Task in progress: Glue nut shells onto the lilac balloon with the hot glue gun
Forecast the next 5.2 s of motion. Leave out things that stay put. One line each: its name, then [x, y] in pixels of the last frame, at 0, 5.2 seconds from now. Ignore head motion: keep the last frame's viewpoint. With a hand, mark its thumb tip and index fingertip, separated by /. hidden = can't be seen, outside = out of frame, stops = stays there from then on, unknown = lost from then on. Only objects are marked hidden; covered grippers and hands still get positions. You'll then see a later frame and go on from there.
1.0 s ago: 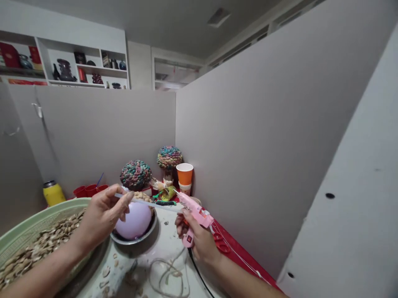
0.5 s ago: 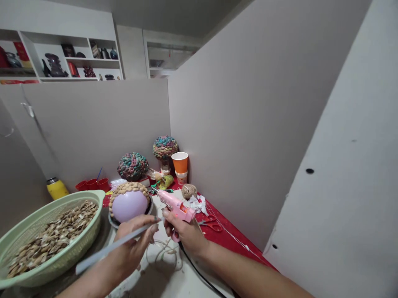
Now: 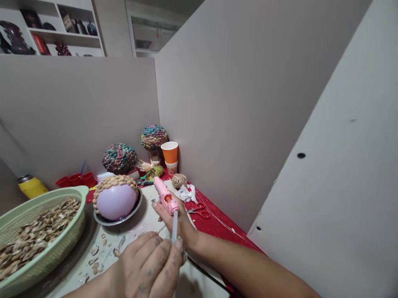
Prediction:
pink hot glue gun: [165, 196] [174, 190]
right hand: [154, 204]/[160, 205] [172, 190]/[172, 186]

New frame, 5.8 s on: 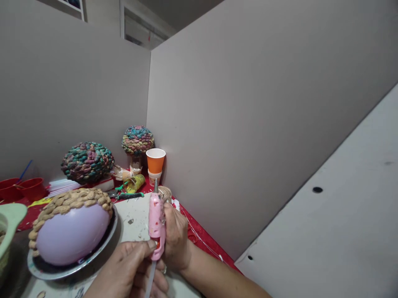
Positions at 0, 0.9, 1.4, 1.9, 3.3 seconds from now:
pink hot glue gun: [157, 223] [171, 211] [159, 240] hidden [133, 252]
translucent glue stick: [150, 280] [228, 247] [203, 238] hidden [184, 273]
single nut shell: hidden hidden hidden outside [114, 287]
left hand: [164, 239]/[163, 266] [136, 246]/[130, 259] outside outside [115, 276]/[118, 274]
right hand: [158, 222]/[156, 222] [156, 220]/[156, 225] [152, 268]/[134, 260] unknown

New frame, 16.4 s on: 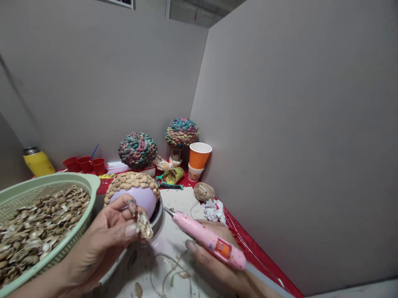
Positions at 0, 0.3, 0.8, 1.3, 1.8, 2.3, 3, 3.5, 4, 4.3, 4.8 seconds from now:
pink hot glue gun: [192, 221] [190, 214] [181, 222] [182, 228] stops
translucent glue stick: [232, 268] [226, 264] [176, 259] [175, 252] stops
lilac balloon partly covered in shells: [133, 195] [133, 195] [133, 195] [133, 195] [124, 206] [124, 208] [130, 206] [138, 205] [140, 205] [141, 205] [133, 205]
single nut shell: [144, 225] [116, 244] [62, 248] [90, 239] [89, 233] [85, 231] [106, 203] hidden hidden hidden [135, 191]
left hand: [139, 225]/[137, 213] [104, 246]/[107, 208] [62, 249]/[62, 219] [88, 238]/[88, 210] [87, 233]/[87, 217] [81, 229]/[82, 220] [108, 204]/[107, 202] [127, 203]/[141, 201] [131, 198]/[143, 193] [133, 199]/[145, 192] [124, 175]/[126, 172]

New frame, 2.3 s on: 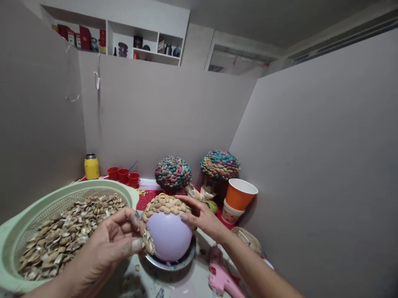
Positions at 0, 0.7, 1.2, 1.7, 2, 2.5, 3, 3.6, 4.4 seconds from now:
lilac balloon partly covered in shells: [168, 229] [174, 229] [183, 231] [184, 231] [185, 232] [178, 229] [175, 230] stops
single nut shell: [149, 242] [161, 220] hidden hidden hidden [178, 214] [178, 214] [176, 216] [174, 217]
left hand: [147, 238]/[143, 229] [161, 220]/[162, 218] [172, 224]/[185, 227] [175, 221]/[185, 218] [176, 222]/[187, 218] [175, 196]/[174, 192] [176, 198]/[173, 192] stops
right hand: [181, 217]/[175, 198] [183, 209]/[176, 197] [184, 209]/[177, 198] [185, 210]/[177, 198] [185, 210]/[178, 198] [185, 210]/[178, 198] [190, 213]/[187, 201] [183, 222]/[175, 218] [181, 223]/[174, 221]

